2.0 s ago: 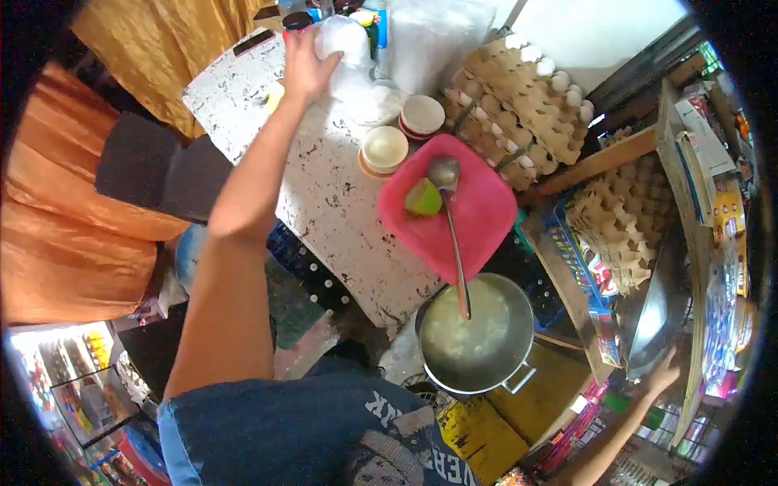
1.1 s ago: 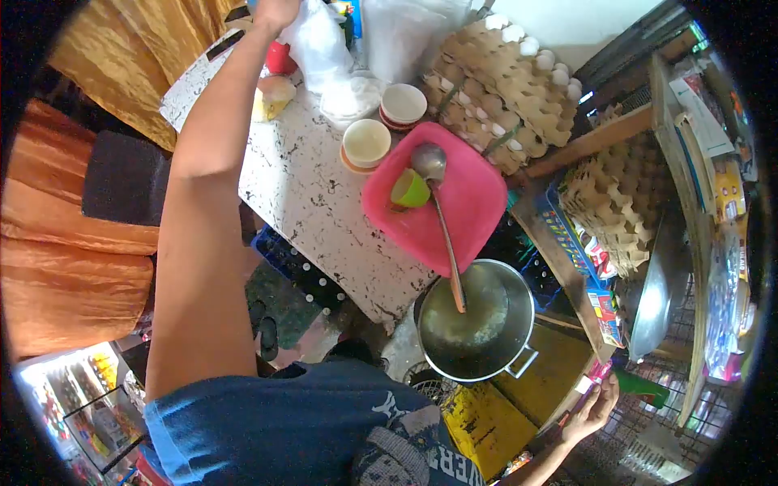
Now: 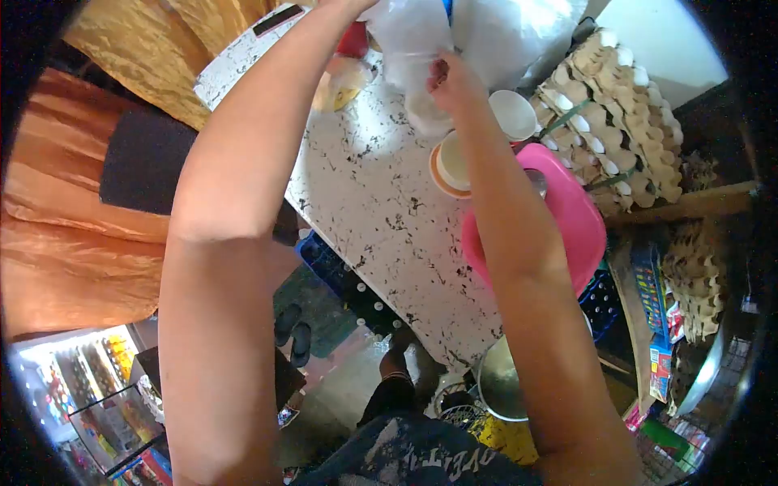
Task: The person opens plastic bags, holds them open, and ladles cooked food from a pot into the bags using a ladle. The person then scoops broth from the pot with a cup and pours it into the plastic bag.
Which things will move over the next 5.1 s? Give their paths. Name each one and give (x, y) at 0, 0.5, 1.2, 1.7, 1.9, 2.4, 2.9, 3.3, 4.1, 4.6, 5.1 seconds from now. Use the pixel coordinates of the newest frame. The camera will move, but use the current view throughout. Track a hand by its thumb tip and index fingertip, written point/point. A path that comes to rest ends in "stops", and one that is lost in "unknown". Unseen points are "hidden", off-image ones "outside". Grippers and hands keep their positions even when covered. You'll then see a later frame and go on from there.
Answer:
clear plastic bag: (410, 30) (411, 26) hidden outside outside outside outside outside outside outside outside
right hand: (440, 52)/(439, 55) (448, 57)/(446, 64) (174, 34)/outside outside outside outside outside outside outside outside outside

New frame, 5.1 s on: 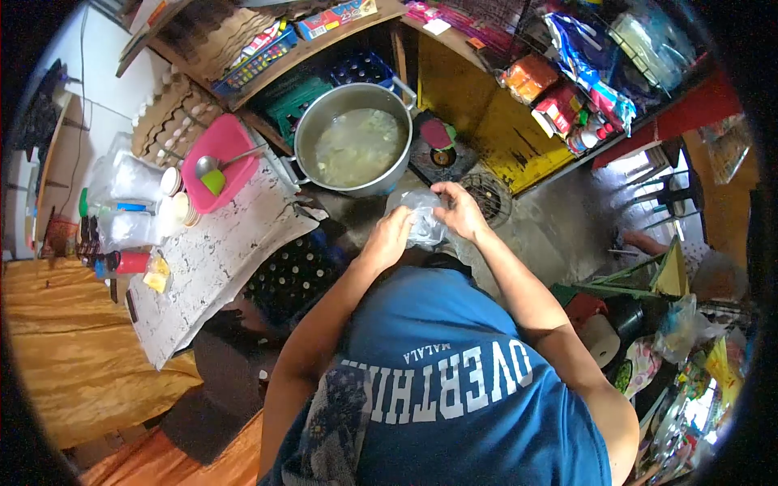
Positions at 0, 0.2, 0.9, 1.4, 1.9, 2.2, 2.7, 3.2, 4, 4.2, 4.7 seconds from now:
clear plastic bag: (421, 217) (413, 215) (398, 150) (389, 194) (365, 205) (353, 199) (294, 241) (297, 273) (321, 284) (322, 285) (330, 285)
long metal ladle: (233, 159) (233, 159) (233, 159) (233, 159) (233, 159) (233, 159) (245, 159) (305, 97) (404, 126) (408, 134) (396, 128)
left hand: (411, 220)/(406, 218) (404, 227)/(395, 223) (373, 183)/(367, 175) (359, 196)/(353, 187) (345, 203)/(345, 191) (339, 221)/(344, 207) (290, 267)/(280, 254) (304, 296)/(289, 288) (323, 299)/(311, 294) (325, 300)/(315, 297) (329, 299)/(322, 295)
right hand: (437, 204)/(439, 195) (431, 199)/(436, 196) (456, 169)/(458, 169) (423, 188)/(424, 186) (400, 196)/(388, 198) (374, 186)/(366, 175) (247, 147)/(251, 133) (295, 110)/(295, 105) (404, 122)/(406, 122) (405, 126)/(405, 127) (391, 127)/(391, 127)

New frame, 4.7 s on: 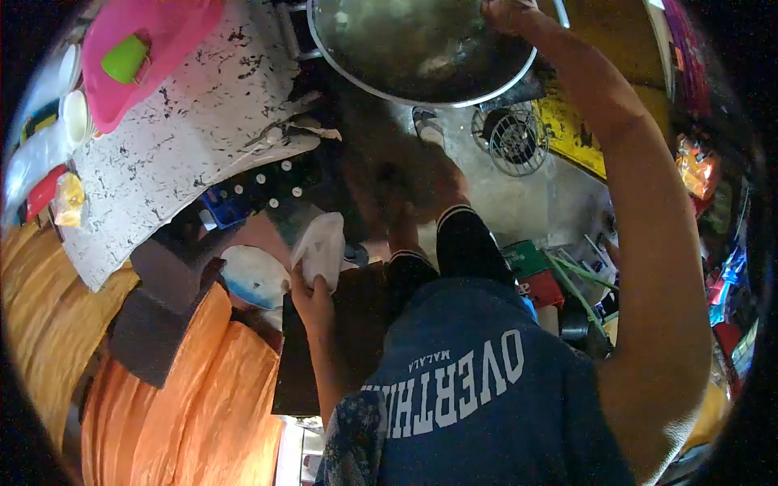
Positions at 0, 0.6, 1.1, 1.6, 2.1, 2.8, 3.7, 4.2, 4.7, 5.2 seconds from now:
clear plastic bag: (319, 248) (322, 241) (323, 238) (329, 232) (328, 239) (328, 242) (334, 237) (333, 235) stops
long metal ladle: (472, 12) (460, 46) (467, 40) (463, 31) (453, 45) (440, 49) (429, 32) (430, 37) (436, 36) (449, 34)
left hand: (318, 278)/(305, 259) (321, 271)/(305, 252) (323, 269)/(306, 247) (326, 264)/(310, 241) (325, 268)/(310, 249) (325, 273)/(310, 252) (327, 265)/(313, 246) stops
right hand: (491, 25)/(489, 23) (484, 29)/(484, 25) (492, 34)/(496, 29) (505, 29)/(508, 27) (489, 41)/(487, 39) (473, 51)/(470, 50) (449, 37)/(447, 35) (459, 46)/(462, 45) (470, 46)/(472, 45) (475, 46)/(476, 41)

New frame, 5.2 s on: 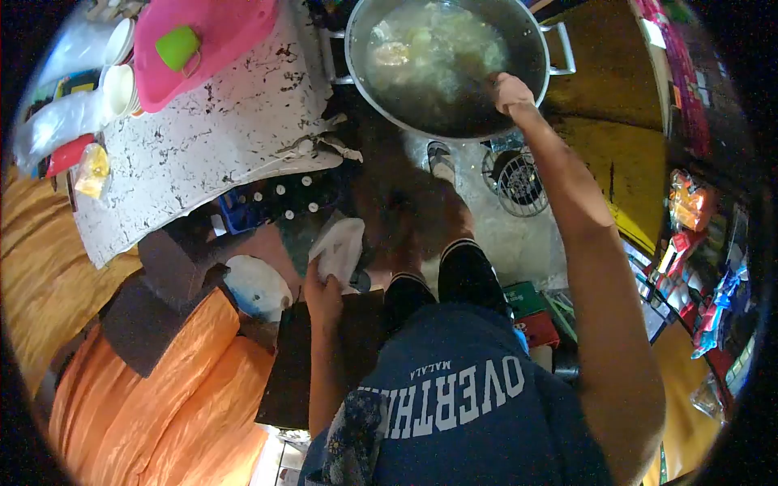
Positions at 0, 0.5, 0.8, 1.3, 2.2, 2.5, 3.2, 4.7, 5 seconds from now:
clear plastic bag: (338, 248) (338, 248) (342, 246) (347, 236) (347, 236) (347, 233) (344, 242) (350, 242) (351, 237)
long metal ladle: (468, 75) (504, 47) (495, 50) (466, 69) (459, 67) (472, 74) (483, 68) (443, 75) (444, 79)
left hand: (331, 277)/(320, 253) (331, 276)/(319, 253) (335, 274)/(323, 252) (338, 264)/(327, 239) (337, 265)/(328, 238) (335, 261)/(324, 235) (336, 269)/(326, 247) stops
right hand: (490, 88)/(492, 83) (520, 82)/(519, 72) (503, 79)/(507, 73) (464, 85)/(470, 88) (475, 82)/(473, 85) (486, 85)/(486, 86) (500, 78)/(500, 74) (452, 89)/(453, 89) (458, 86)/(455, 90)

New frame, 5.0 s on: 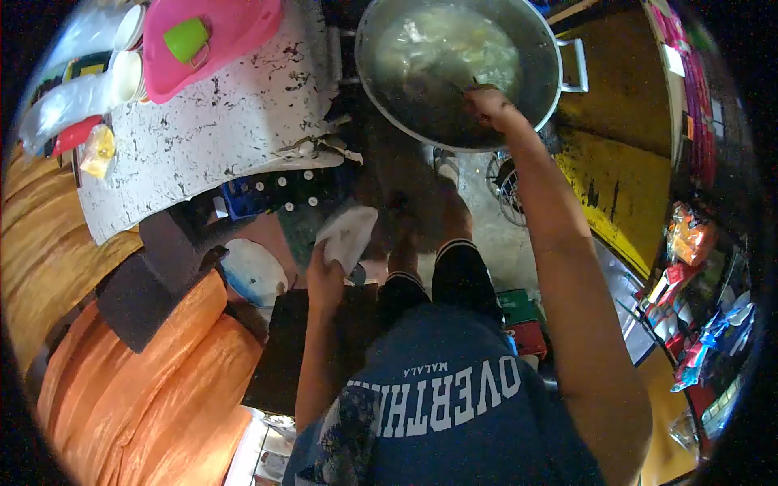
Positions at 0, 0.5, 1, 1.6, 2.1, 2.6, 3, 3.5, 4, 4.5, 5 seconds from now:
clear plastic bag: (346, 236) (341, 240) (340, 246) (341, 248) (343, 249) (346, 246) (337, 246) (339, 252) (344, 243) (343, 242) (339, 247)
long metal ladle: (453, 85) (465, 65) (458, 94) (462, 90) (458, 89) (462, 74) (509, 66) (510, 88) (481, 109) (474, 107) (468, 95)
right hand: (467, 93)/(464, 96) (488, 91)/(485, 83) (479, 103)/(477, 101) (494, 108)/(492, 109) (478, 96)/(481, 101) (491, 101)/(489, 103) (553, 87)/(551, 76) (530, 89)/(533, 89) (493, 108)/(494, 109) (495, 113)/(494, 109) (500, 109)/(498, 100)

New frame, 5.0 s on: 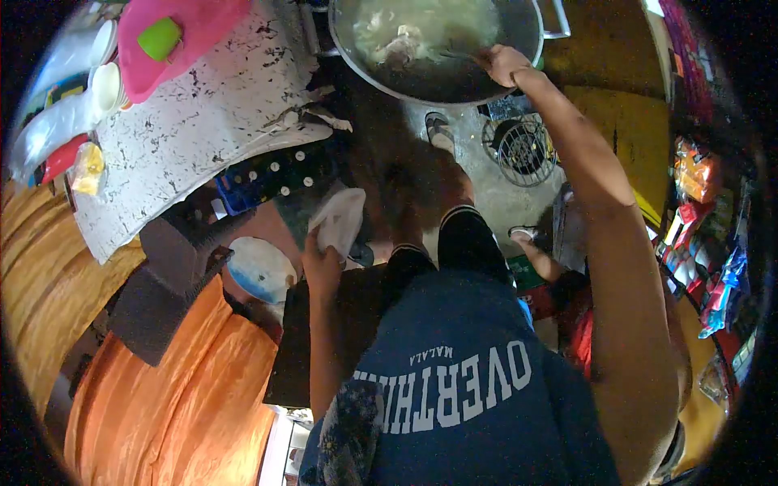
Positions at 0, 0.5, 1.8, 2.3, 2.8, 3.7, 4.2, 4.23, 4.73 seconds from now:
clear plastic bag: (338, 220) (334, 220) (324, 221) (321, 217) (333, 213) (341, 217) (336, 195) stops
long metal ladle: (450, 53) (466, 57) (497, 23) (497, 18) (458, 30) (459, 42) (441, 38) (443, 37) (461, 54)
left hand: (329, 249)/(318, 225) (326, 249)/(315, 225) (317, 252)/(307, 225) (315, 248)/(304, 222) (324, 242)/(314, 218) (331, 247)/(320, 228) (329, 233)/(314, 214) (331, 233)/(315, 215) (325, 233)/(308, 209)
right hand: (485, 63)/(482, 55) (493, 60)/(493, 65) (523, 46)/(526, 49) (526, 39)/(527, 33) (481, 42)/(482, 41) (494, 52)/(494, 50) (472, 46)/(471, 46) (472, 45)/(471, 46) (489, 56)/(491, 58)

